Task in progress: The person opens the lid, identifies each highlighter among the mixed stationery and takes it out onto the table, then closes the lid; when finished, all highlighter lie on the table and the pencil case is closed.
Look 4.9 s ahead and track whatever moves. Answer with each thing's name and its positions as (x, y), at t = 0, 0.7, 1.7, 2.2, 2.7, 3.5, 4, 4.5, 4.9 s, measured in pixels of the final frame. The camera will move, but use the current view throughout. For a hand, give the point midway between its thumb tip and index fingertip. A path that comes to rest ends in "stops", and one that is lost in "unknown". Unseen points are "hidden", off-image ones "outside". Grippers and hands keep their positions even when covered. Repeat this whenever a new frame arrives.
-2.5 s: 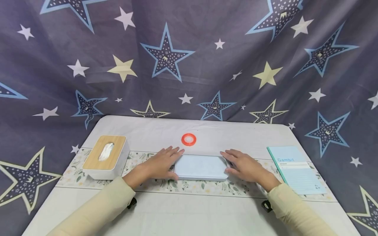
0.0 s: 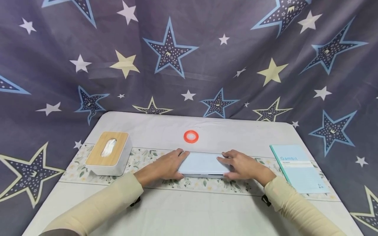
light blue pencil case: (204, 165) (203, 164) (204, 161) (204, 157) stops
left hand: (184, 163) (183, 163) (177, 157) stops
right hand: (216, 166) (218, 164) (223, 143) (222, 136) (221, 136) (224, 147) (219, 160) (218, 163) (219, 163)

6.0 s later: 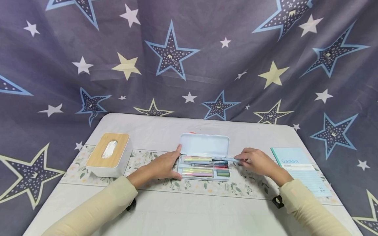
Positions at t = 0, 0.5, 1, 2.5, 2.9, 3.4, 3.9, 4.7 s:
blue highlighter: (227, 159) (241, 158) (248, 160) (248, 160) (252, 160) stops
right hand: (233, 159) (245, 158) (254, 160) (256, 160) (246, 156) (223, 157) (212, 158) (205, 160)

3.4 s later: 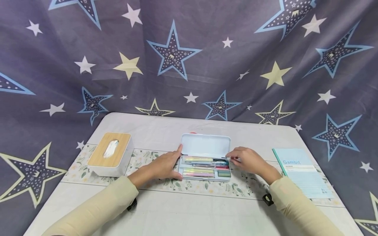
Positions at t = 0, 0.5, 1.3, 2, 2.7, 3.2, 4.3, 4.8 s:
yellow highlighter: (200, 159) (200, 159) (200, 159) (200, 159) (204, 159) (212, 159) (241, 159) (247, 161)
right hand: (224, 158) (213, 158) (206, 160) (205, 160) (212, 159) (220, 157) (248, 160) (254, 163)

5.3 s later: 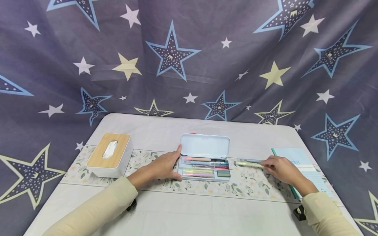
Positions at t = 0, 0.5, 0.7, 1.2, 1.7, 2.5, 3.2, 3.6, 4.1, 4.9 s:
right hand: (257, 166) (259, 166) (259, 166) (260, 165) (255, 163) (233, 159) (215, 160) (209, 161) (204, 162) (203, 163)

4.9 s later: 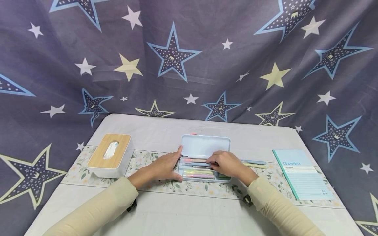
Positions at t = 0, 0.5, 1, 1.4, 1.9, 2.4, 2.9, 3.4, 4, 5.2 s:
blue highlighter: (200, 164) (202, 164) (208, 164) (214, 164) (223, 164) (234, 164) (247, 167) (252, 168) (254, 169) (258, 170)
right hand: (204, 164) (208, 163) (215, 162) (222, 162) (231, 163) (242, 163) (253, 168) (259, 169) (262, 170) (242, 161)

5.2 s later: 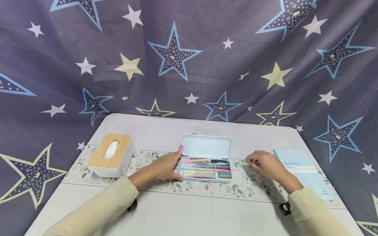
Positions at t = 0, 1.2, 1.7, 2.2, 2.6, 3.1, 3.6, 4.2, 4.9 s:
pink highlighter: (197, 161) (197, 161) (197, 160) (198, 161) (198, 160) (198, 160) (201, 160) (207, 161) (218, 162)
right hand: (243, 161) (208, 158) (205, 160) (204, 161) (204, 162) (203, 162) (204, 162) (212, 161) (226, 161)

